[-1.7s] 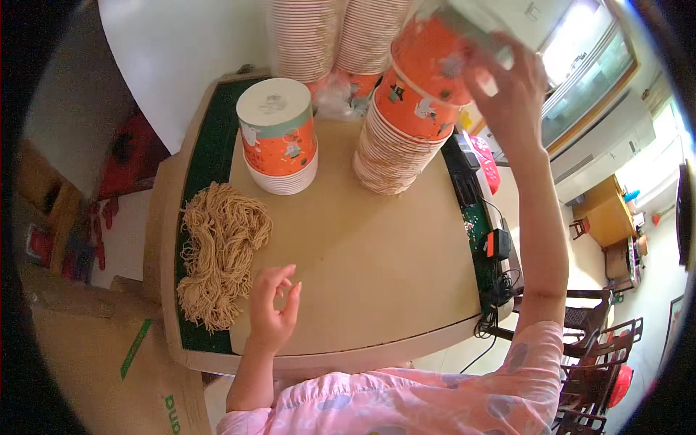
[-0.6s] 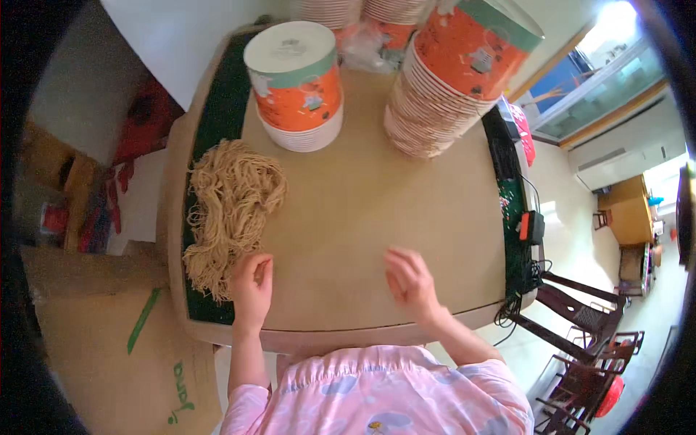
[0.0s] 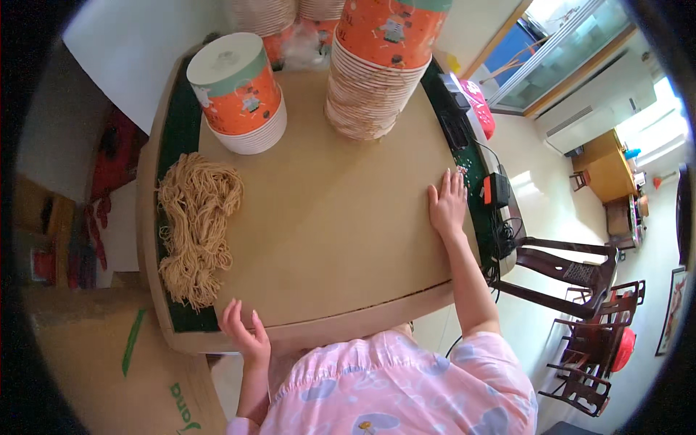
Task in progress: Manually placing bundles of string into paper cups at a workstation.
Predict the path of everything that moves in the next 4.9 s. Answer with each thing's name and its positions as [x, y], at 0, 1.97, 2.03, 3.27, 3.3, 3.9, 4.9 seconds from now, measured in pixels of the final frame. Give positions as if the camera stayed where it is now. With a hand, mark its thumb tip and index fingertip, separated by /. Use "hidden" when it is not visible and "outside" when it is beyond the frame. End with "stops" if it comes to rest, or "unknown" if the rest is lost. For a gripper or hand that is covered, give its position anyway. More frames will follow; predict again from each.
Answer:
left hand: [255, 312]/[241, 300] [215, 316]/[209, 313] stops

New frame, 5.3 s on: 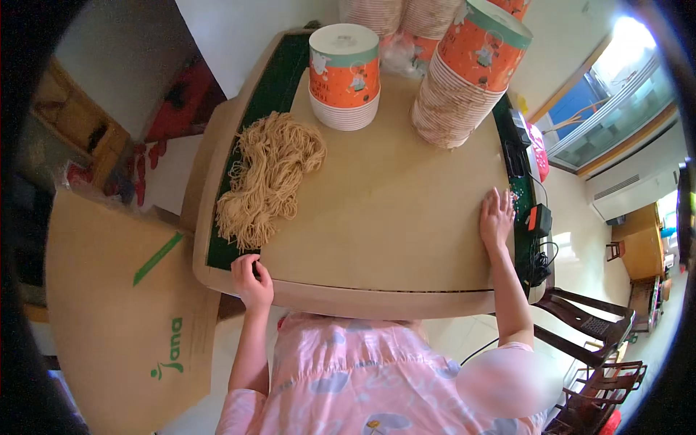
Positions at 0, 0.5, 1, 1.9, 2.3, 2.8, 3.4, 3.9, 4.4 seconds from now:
folded grey-white paper: hidden hidden hidden [340, 381] [350, 377] [334, 378] [311, 381] hidden hidden
left hand: [257, 264]/[256, 258] [255, 269]/[248, 255] [259, 274]/[246, 250] [344, 381]/[340, 384] [363, 351]/[361, 356] [341, 342]/[339, 341] [327, 358]/[322, 360] [272, 195]/[268, 188] [302, 64]/[294, 73]
right hand: [487, 203]/[498, 191] [474, 215]/[477, 196] [473, 219]/[477, 198] [473, 210]/[474, 192] [481, 210]/[484, 193] [475, 211]/[476, 193] [468, 214]/[471, 193] [472, 220]/[474, 199] [382, 135]/[380, 131]

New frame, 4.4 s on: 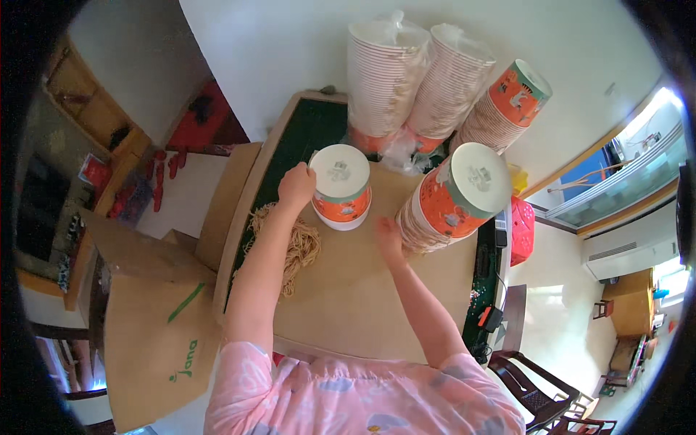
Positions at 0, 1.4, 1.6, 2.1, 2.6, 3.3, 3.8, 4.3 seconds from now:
orange printed paper cup: [340, 182] [334, 163] [336, 162] [334, 161] [346, 167] [344, 172] [351, 177] [349, 170]
left hand: [310, 170]/[303, 174] [291, 156]/[293, 169] [294, 154]/[296, 168] [292, 152]/[293, 163] [309, 151]/[309, 167] [305, 174]/[311, 179] stops
right hand: [374, 226]/[375, 221] [377, 195]/[370, 197] [379, 196]/[372, 197] [376, 196]/[368, 197] [376, 201]/[370, 204] [369, 208]/[372, 204] [378, 199]/[375, 202] [377, 195]/[377, 200]

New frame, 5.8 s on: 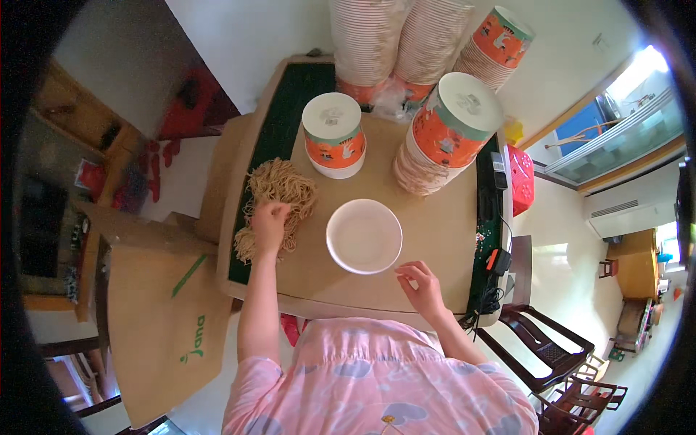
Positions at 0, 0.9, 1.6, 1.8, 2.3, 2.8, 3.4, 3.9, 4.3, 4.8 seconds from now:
piece of tan string: [285, 212] [363, 289] [409, 270] [395, 285] [383, 293] [382, 291] [374, 286] [397, 270] [394, 261] [386, 272]
left hand: [286, 206]/[284, 209] [367, 309]/[361, 309] [387, 286]/[387, 278] [372, 255]/[371, 235] [367, 253]/[372, 236] [365, 252]/[373, 238] [379, 254]/[385, 242] [390, 248]/[389, 247] [389, 247]/[391, 249] [396, 249]/[392, 250]
right hand: [401, 278]/[399, 272] [368, 298]/[361, 300] [415, 266]/[411, 270] [411, 269]/[409, 273] [378, 248]/[380, 247] [383, 252]/[383, 247] [387, 254]/[387, 249] [400, 250]/[398, 251] [402, 253]/[404, 235] [403, 251]/[403, 230]

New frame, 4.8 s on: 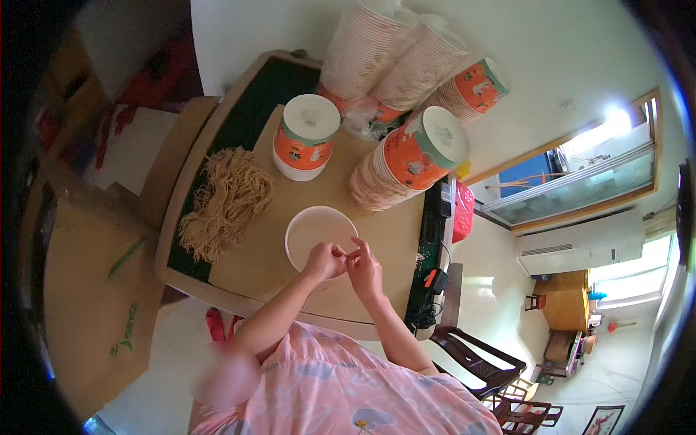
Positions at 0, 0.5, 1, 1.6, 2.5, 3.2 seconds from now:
piece of tan string: [333, 278] [314, 290] [313, 291] [313, 290] [336, 269] [340, 265]
right hand: [352, 260]/[355, 240] [346, 259]/[348, 251] [348, 258]/[347, 253] [339, 268]/[338, 264] [349, 262]/[359, 248] [345, 264]/[352, 247]

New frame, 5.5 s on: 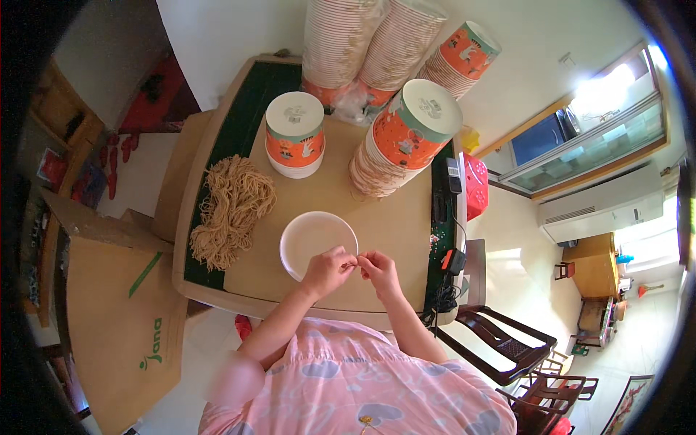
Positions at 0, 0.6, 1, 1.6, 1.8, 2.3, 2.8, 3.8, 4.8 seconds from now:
orange printed paper cup: [319, 246] [319, 246] [319, 246] [319, 246] [319, 246] [319, 246] [319, 246] [319, 246] [349, 249]
piece of tan string: [356, 264] [347, 261] [345, 263] [343, 260] [341, 261] [338, 262] [341, 262] [335, 263] [343, 240]
left hand: [351, 266]/[351, 264] [347, 263]/[344, 262] [344, 259]/[342, 256] [342, 259]/[340, 258] [339, 258]/[338, 257] [334, 257]/[334, 256] [338, 262]/[337, 259] [331, 256]/[330, 257] [310, 265]/[320, 258]
right hand: [360, 257]/[358, 260] [352, 261]/[351, 257] [351, 259]/[350, 257] [351, 262]/[351, 257] [350, 264]/[349, 258] [346, 264]/[346, 261] [346, 264]/[347, 262] [342, 265]/[343, 263] [373, 223]/[373, 220]

